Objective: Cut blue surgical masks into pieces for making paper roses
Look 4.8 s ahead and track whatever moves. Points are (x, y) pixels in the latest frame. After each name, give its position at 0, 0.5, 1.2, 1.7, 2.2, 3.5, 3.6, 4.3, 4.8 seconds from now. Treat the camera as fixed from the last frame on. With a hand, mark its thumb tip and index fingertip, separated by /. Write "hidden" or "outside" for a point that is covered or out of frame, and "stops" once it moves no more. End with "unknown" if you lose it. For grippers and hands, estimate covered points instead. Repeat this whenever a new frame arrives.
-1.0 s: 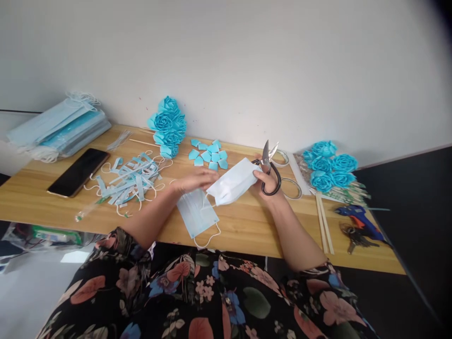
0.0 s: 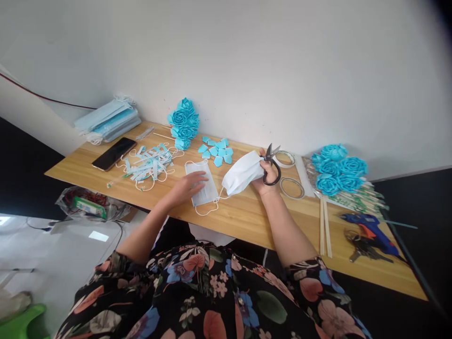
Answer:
black-handled scissors: (270, 164) (270, 164) (259, 165) (252, 168) (255, 167) (244, 175) stops
pale blue-white surgical mask: (242, 173) (240, 175) (223, 159) (216, 180) (220, 175) (209, 168) stops
light blue surgical mask: (203, 184) (203, 193) stops
left hand: (204, 183)/(209, 181) (226, 184)/(223, 185) (205, 146)/(204, 145) (217, 164)/(218, 174) (222, 166)/(217, 173) (217, 159)/(212, 164) stops
right hand: (259, 161)/(258, 148) (258, 159)/(258, 144) (244, 163)/(254, 149) (236, 169)/(240, 157) (240, 166)/(245, 155) (235, 175)/(233, 170) (234, 176)/(232, 172) stops

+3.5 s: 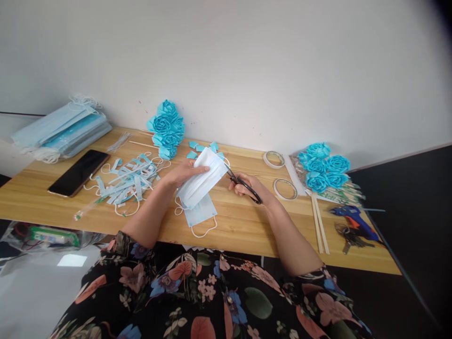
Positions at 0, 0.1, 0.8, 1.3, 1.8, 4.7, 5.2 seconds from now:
pale blue-white surgical mask: (203, 180) (203, 180) (203, 180) (202, 180) (201, 182) (200, 189) hidden

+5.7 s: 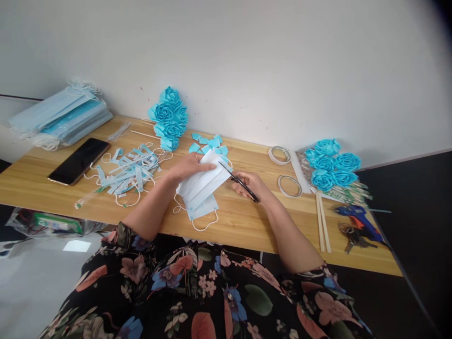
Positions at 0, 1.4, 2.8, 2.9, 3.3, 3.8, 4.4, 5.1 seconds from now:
pale blue-white surgical mask: hidden (205, 183) (205, 187) (205, 187) (206, 187) (205, 188) (205, 189) (210, 176)
right hand: (230, 188)/(227, 180) (229, 185)/(231, 188) (227, 187)/(231, 189) (227, 187)/(232, 190) (227, 186)/(231, 189) (227, 188)/(231, 189) (226, 187)/(235, 191) (231, 178)/(239, 184)

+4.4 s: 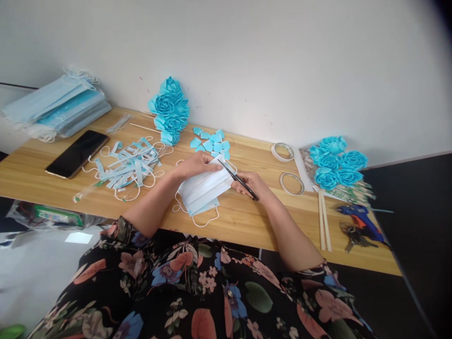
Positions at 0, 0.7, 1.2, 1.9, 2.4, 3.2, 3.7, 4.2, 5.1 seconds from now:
black-handled scissors: (239, 181) (245, 175) (258, 165) (251, 168) (239, 173) (251, 170) (251, 170) (245, 172) (236, 174)
pale blue-white surgical mask: (206, 185) (212, 172) (223, 146) (221, 145) (205, 148) (220, 159) (219, 158) (213, 153) (201, 135)
left hand: (223, 169)/(220, 174) (220, 168)/(215, 171) (209, 143)/(205, 143) (224, 155)/(226, 150) (218, 146)/(217, 139) (232, 159)/(231, 152) (232, 161)/(230, 150) (227, 154)/(227, 144) (217, 146)/(215, 129)
right hand: (227, 184)/(236, 188) (233, 174)/(241, 180) (253, 156)/(251, 169) (252, 159)/(246, 175) (237, 171)/(227, 171) (247, 162)/(239, 171) (247, 161)/(243, 173) (242, 163)/(239, 175) (229, 170)/(218, 170)

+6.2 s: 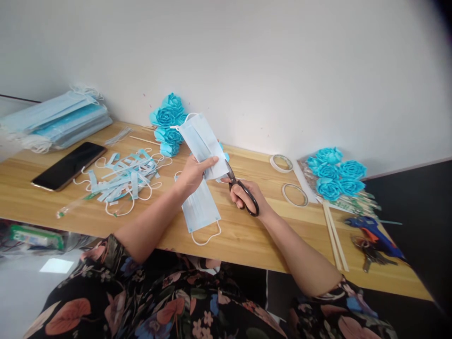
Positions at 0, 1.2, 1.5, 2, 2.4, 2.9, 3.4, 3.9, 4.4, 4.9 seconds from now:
pale blue-white surgical mask: (204, 146) (206, 148) (205, 147) (209, 149) (213, 152) stops
left hand: (222, 156)/(216, 139) (223, 161)/(218, 142) (224, 162)/(218, 140) (226, 165)/(223, 144) (230, 169)/(226, 148) (229, 168)/(225, 149) (229, 168)/(225, 147) (225, 163)/(224, 157) stops
right hand: (231, 184)/(222, 187) (228, 184)/(220, 182) (233, 186)/(220, 185) (233, 184)/(222, 184) (231, 183)/(233, 196) (231, 183)/(236, 196) (231, 183)/(236, 195) (230, 182)/(237, 194) (229, 183)/(236, 193) (227, 185)/(233, 193)

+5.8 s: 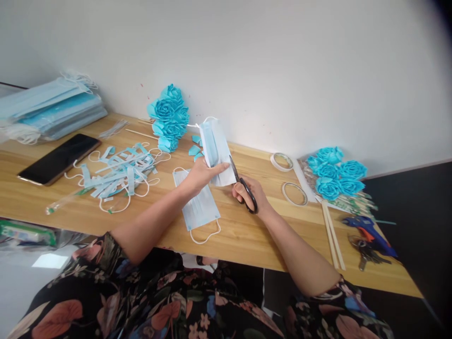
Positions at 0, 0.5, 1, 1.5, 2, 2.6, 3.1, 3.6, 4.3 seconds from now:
left hand: (232, 165)/(226, 162) (231, 164)/(226, 160) (231, 164)/(225, 160) (233, 165)/(226, 160) (225, 155)/(220, 154) (227, 159)/(221, 156) (231, 163)/(225, 161) stops

